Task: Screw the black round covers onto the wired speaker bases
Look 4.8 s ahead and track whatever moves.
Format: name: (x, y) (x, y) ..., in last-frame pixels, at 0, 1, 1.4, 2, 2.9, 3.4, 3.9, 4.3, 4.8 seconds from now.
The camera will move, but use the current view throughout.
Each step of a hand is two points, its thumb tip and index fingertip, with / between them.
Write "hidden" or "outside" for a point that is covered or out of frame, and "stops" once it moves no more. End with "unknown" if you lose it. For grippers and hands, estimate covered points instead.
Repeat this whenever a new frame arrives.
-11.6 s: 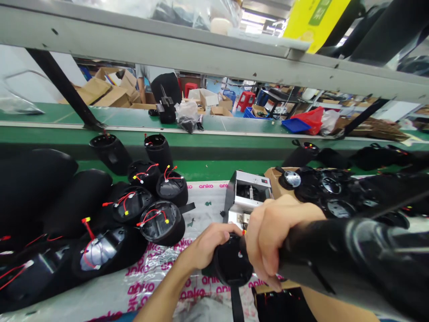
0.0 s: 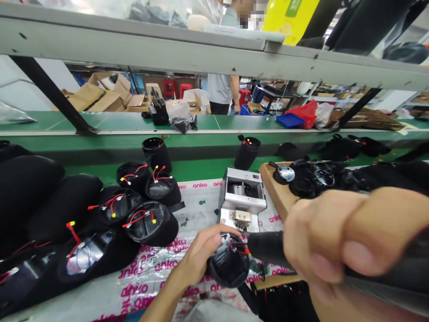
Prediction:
black electric screwdriver: (335, 259) (279, 235) (286, 232) (290, 230) (313, 234) (299, 212) (310, 245) (294, 243) (273, 237)
black cylindrical wired speaker base: (229, 260) (228, 261) (227, 258) (228, 260) (219, 261) (228, 254) stops
left hand: (223, 232)/(240, 240) (227, 233)/(241, 240) (224, 233)/(242, 238) (223, 233)/(236, 242) (207, 264)/(197, 229) (214, 251)/(218, 228) (213, 245)/(220, 232) (245, 278)/(218, 230) (254, 281)/(218, 229)

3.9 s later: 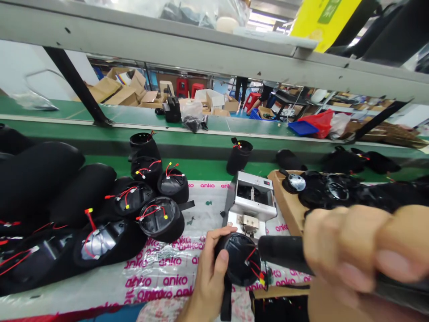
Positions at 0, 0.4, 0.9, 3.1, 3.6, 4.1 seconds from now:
black electric screwdriver: (349, 264) (333, 259) (313, 250) (289, 228) (287, 223) (313, 234)
left hand: (221, 248)/(228, 235) (251, 285)/(227, 233) (261, 290)/(227, 232) (252, 281)/(228, 233) (248, 281)/(228, 233) (251, 280)/(234, 232)
right hand: outside/(378, 274) (399, 248)/(339, 270) unknown

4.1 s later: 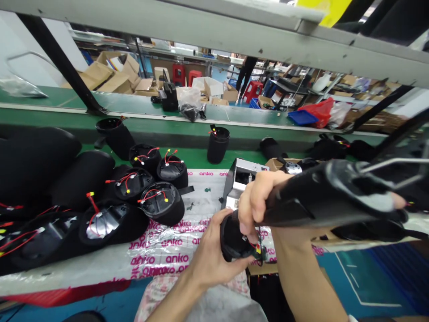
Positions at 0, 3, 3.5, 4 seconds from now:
black electric screwdriver: (305, 199) (268, 250) (310, 234) (355, 218)
black cylindrical wired speaker base: (238, 238) (229, 235) stops
left hand: (247, 256)/(232, 214) (245, 257)/(219, 211) (233, 247)/(218, 210) (235, 242)/(218, 210)
right hand: (366, 172)/(255, 222) (281, 261)/(270, 309) unknown

